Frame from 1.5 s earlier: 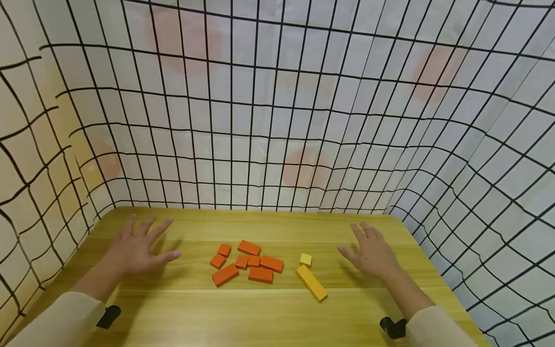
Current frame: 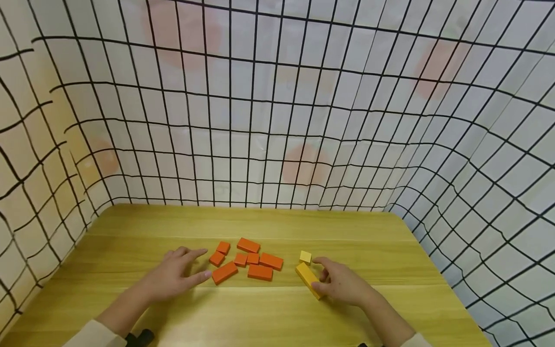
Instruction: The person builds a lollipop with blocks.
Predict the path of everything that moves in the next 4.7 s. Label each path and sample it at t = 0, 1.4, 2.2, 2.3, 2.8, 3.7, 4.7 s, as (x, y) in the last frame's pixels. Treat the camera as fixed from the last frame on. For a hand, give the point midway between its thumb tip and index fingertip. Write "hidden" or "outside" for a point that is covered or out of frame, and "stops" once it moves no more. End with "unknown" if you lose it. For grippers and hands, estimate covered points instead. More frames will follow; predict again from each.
long yellow block: (310, 280) (298, 279) (288, 289) (286, 290) (265, 309) (258, 312) (258, 314)
left hand: (215, 260) (237, 269) stops
right hand: (313, 271) (300, 278) (292, 287) (289, 289) (268, 307) (262, 309) (311, 255)

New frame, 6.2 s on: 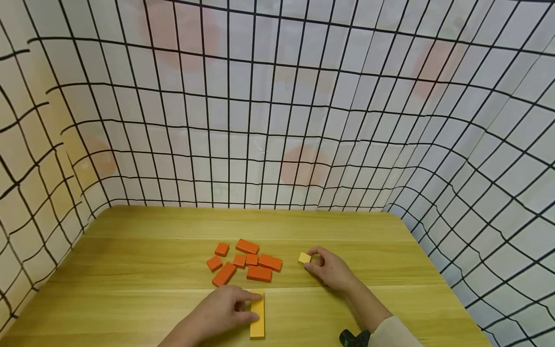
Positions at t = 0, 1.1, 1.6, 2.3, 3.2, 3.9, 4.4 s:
small yellow cube: (304, 258) (303, 262) (296, 265) (262, 281) (257, 285) stops
right hand: (309, 260) (307, 263) (301, 265) (267, 282) stops

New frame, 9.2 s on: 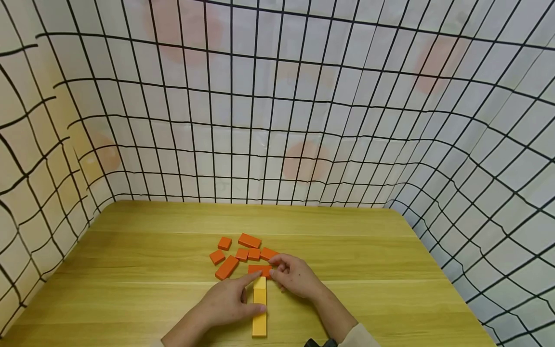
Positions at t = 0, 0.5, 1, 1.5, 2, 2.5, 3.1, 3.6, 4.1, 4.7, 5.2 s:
right hand: (272, 267) (272, 259) (281, 256) (281, 257) (275, 258) (264, 249) (257, 252) (261, 257) stops

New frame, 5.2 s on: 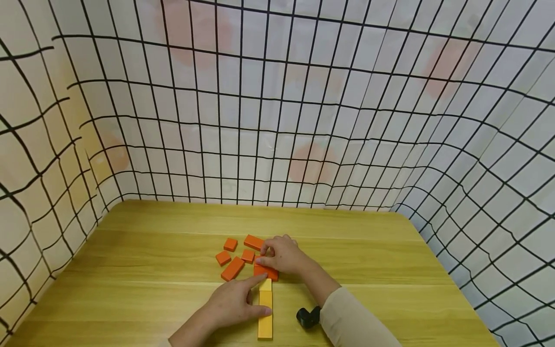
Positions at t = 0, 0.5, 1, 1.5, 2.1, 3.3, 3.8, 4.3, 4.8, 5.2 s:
small orange cube: (248, 256) (248, 255) (247, 254) (246, 255) (244, 258) (245, 256) (247, 252) (253, 252) (256, 252) (260, 253)
right hand: (263, 259) (255, 256) (254, 257) (252, 260) (248, 257) (248, 258) (251, 256) (256, 253) (260, 254) (263, 255)

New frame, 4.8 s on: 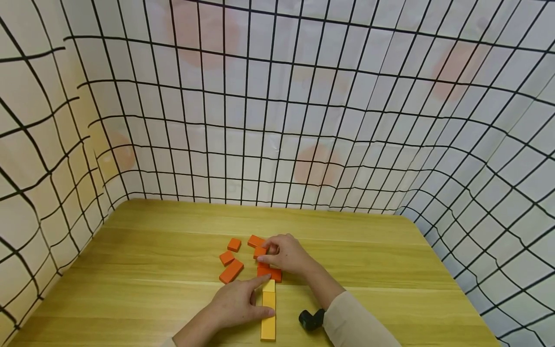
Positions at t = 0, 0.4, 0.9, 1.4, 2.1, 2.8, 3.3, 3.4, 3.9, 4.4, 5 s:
small orange cube: (259, 253) (264, 254) (269, 255) (273, 257) (276, 261) (274, 262) (274, 263) (274, 263) (273, 263) hidden hidden
right hand: (263, 255) (267, 256) (273, 257) (275, 259) (278, 262) (277, 261) (278, 260) (279, 260) (273, 259) (268, 260) (269, 260)

